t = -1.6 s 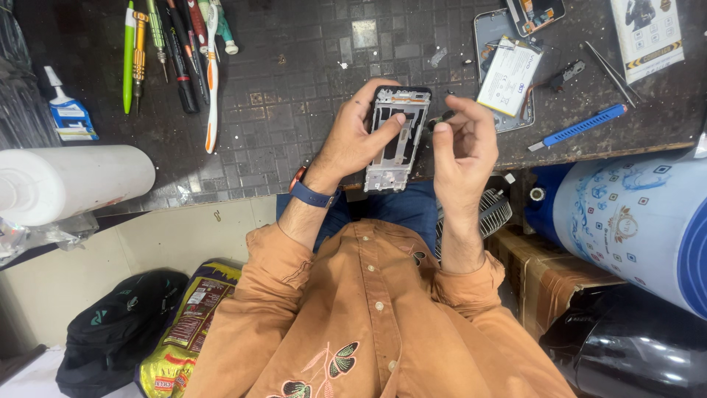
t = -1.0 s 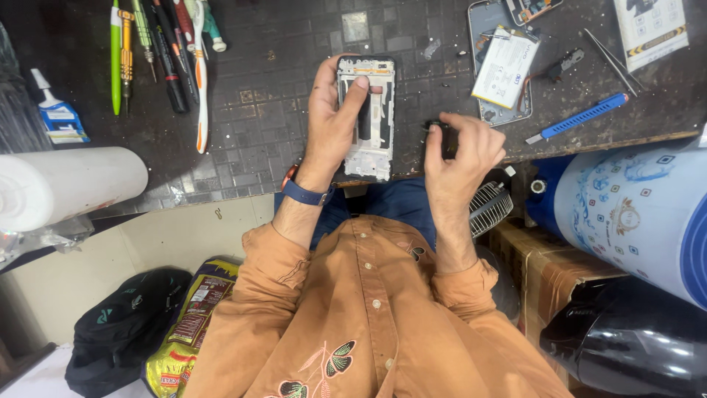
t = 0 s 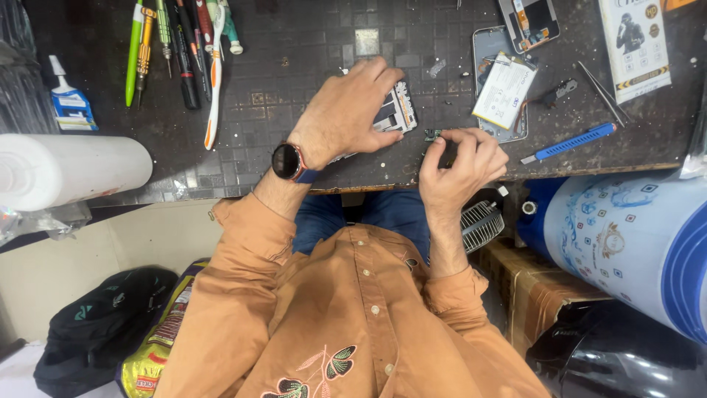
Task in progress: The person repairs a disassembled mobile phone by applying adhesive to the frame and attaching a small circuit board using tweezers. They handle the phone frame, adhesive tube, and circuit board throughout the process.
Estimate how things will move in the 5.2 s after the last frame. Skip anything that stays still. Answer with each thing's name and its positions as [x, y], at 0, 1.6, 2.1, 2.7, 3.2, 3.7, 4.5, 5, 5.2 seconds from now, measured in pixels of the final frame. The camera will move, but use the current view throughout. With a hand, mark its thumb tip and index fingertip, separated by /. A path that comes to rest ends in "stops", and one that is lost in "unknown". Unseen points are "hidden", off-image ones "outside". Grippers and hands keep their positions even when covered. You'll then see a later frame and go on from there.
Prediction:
silver phone frame: [376, 119] [354, 124] stops
white and blue adhesive tube: hidden hidden hidden hidden [476, 182] [477, 180] [513, 167] [500, 195] [496, 204]
small white tube cap: hidden hidden hidden hidden [413, 185] [412, 183] [346, 161] [378, 183] [375, 185]
right hand: [439, 140]/[445, 136] [441, 141]/[446, 138] [442, 143]/[447, 140] [444, 160]/[452, 153] [502, 181]/[466, 159] [508, 187]/[459, 160] [549, 176]/[498, 148] [515, 214]/[478, 168] [502, 223]/[480, 171]

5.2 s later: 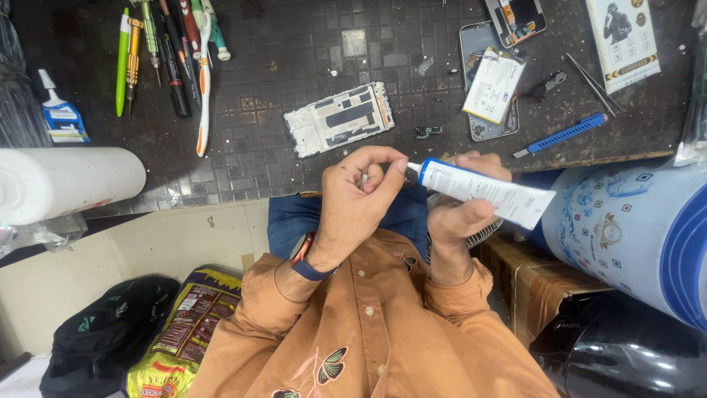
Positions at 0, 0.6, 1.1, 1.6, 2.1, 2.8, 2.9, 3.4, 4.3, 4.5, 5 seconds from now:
white and blue adhesive tube: [483, 191] [484, 188] [498, 170] [489, 171] [478, 175] [522, 176] [520, 166] [498, 145] [425, 76] stops
left hand: [403, 165]/[404, 162] [398, 167]/[398, 163] [327, 151]/[335, 168] [411, 188]/[410, 167] [406, 182]/[400, 175] [389, 182]/[381, 179] [358, 171]/[354, 171] [235, 180]/[249, 196] [310, 126]/[283, 104] stops
right hand: [489, 209]/[466, 160] [494, 206]/[465, 159] [529, 181]/[479, 150] [522, 182]/[465, 160] [509, 191]/[460, 160] [552, 188]/[510, 154] [557, 179]/[513, 147] [533, 154]/[489, 128] [440, 78]/[421, 63] [440, 76]/[420, 64] [434, 76]/[423, 64]

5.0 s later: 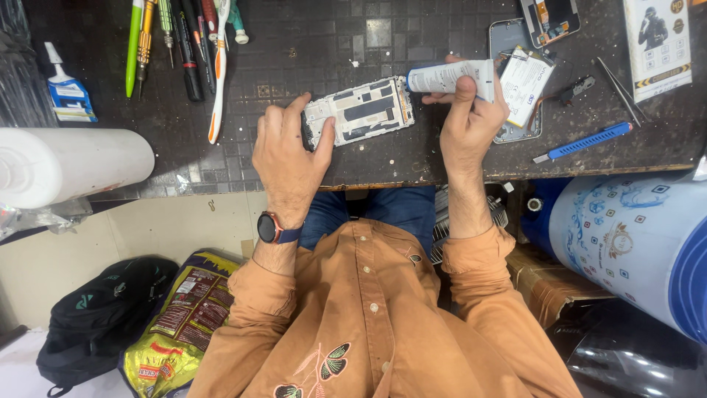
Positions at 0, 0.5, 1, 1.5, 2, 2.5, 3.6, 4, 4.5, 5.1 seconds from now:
white and blue adhesive tube: [450, 78] [449, 77] [449, 76] [450, 77] [511, 77] [475, 178] [465, 211] [463, 211] [463, 210] [454, 181]
small white tube cap: hidden hidden hidden hidden hidden [327, 147] [361, 171] [361, 173] [360, 173] [353, 174]
left hand: [330, 121]/[307, 95] [331, 119]/[307, 95] [331, 118]/[307, 94] [331, 118]/[307, 94] [299, 125]/[292, 98] [313, 143]/[309, 125] [346, 165]/[340, 160] [347, 169]/[339, 166] [348, 170]/[337, 169] [344, 174]/[337, 180]
right hand: [466, 79]/[451, 62] [468, 77]/[451, 61] [465, 78]/[453, 59] [467, 78]/[454, 59] [544, 83]/[515, 55] [457, 195]/[458, 148] [434, 228]/[452, 175] [432, 230]/[450, 176] [432, 228]/[448, 175] [441, 200]/[434, 154]

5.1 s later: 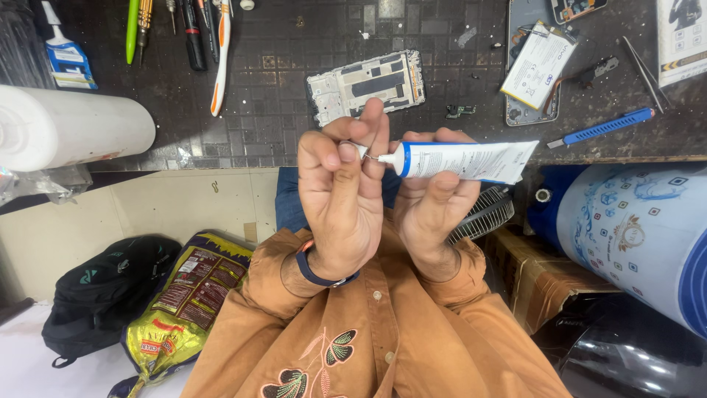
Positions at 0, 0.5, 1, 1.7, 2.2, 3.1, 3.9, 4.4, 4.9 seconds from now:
white and blue adhesive tube: [464, 160] [464, 172] [457, 157] [459, 156] [439, 132] [351, 104] [237, 39] [323, 37] [328, 40]
small white tube cap: [359, 149] [361, 158] [365, 156] [370, 150] [378, 151] [286, 157] [264, 125] hidden hidden
left hand: [350, 149]/[342, 155] [351, 159]/[333, 180] [354, 158]/[338, 184] [357, 150]/[345, 178] [363, 152]/[353, 178] [317, 142]/[309, 118] [252, 77]/[231, 62] [332, 72]/[306, 57] [336, 72]/[311, 56]
right hand: [450, 180]/[444, 133] [445, 191]/[446, 146] [447, 173]/[442, 131] [443, 168]/[438, 128] [450, 141]/[421, 117] [384, 176]/[403, 112] [474, 74]/[481, 68] [422, 52]/[425, 44] [416, 51]/[416, 44]

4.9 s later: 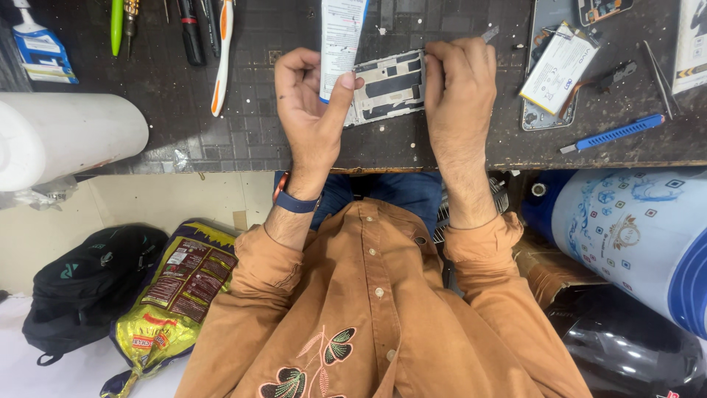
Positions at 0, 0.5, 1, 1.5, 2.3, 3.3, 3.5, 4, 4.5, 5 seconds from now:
metal tweezers: [663, 81] [663, 81] [663, 81] [663, 81] [663, 81] [700, 117] outside [498, 37] [493, 35] [487, 33]
right hand: [432, 57]/[433, 49] [451, 63]/[448, 52] [439, 70]/[435, 58] [443, 73]/[437, 55] [652, 103]/[674, 83] unknown

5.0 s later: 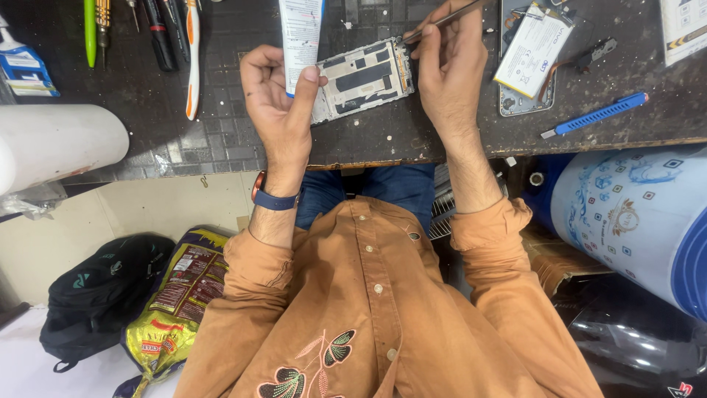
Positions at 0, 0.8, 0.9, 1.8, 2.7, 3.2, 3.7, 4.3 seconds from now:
white and blue adhesive tube: [300, 35] [302, 37] [301, 37] [304, 33] [290, 14] outside hidden hidden
metal tweezers: [450, 18] [453, 19] [454, 19] [633, 57] [663, 75] [672, 87] stops
left hand: [311, 70]/[284, 53] [312, 70]/[284, 55] [312, 71]/[284, 54] [315, 70]/[287, 56] [299, 35]/[269, 12] outside outside [399, 101]/[372, 47]
right hand: [432, 25]/[433, 17] [437, 21]/[439, 14] [437, 22]/[439, 14] [610, 52]/[605, 40] [641, 97]/[660, 83] [655, 95]/[679, 83] [456, 107]/[464, 85] [455, 105]/[463, 99]

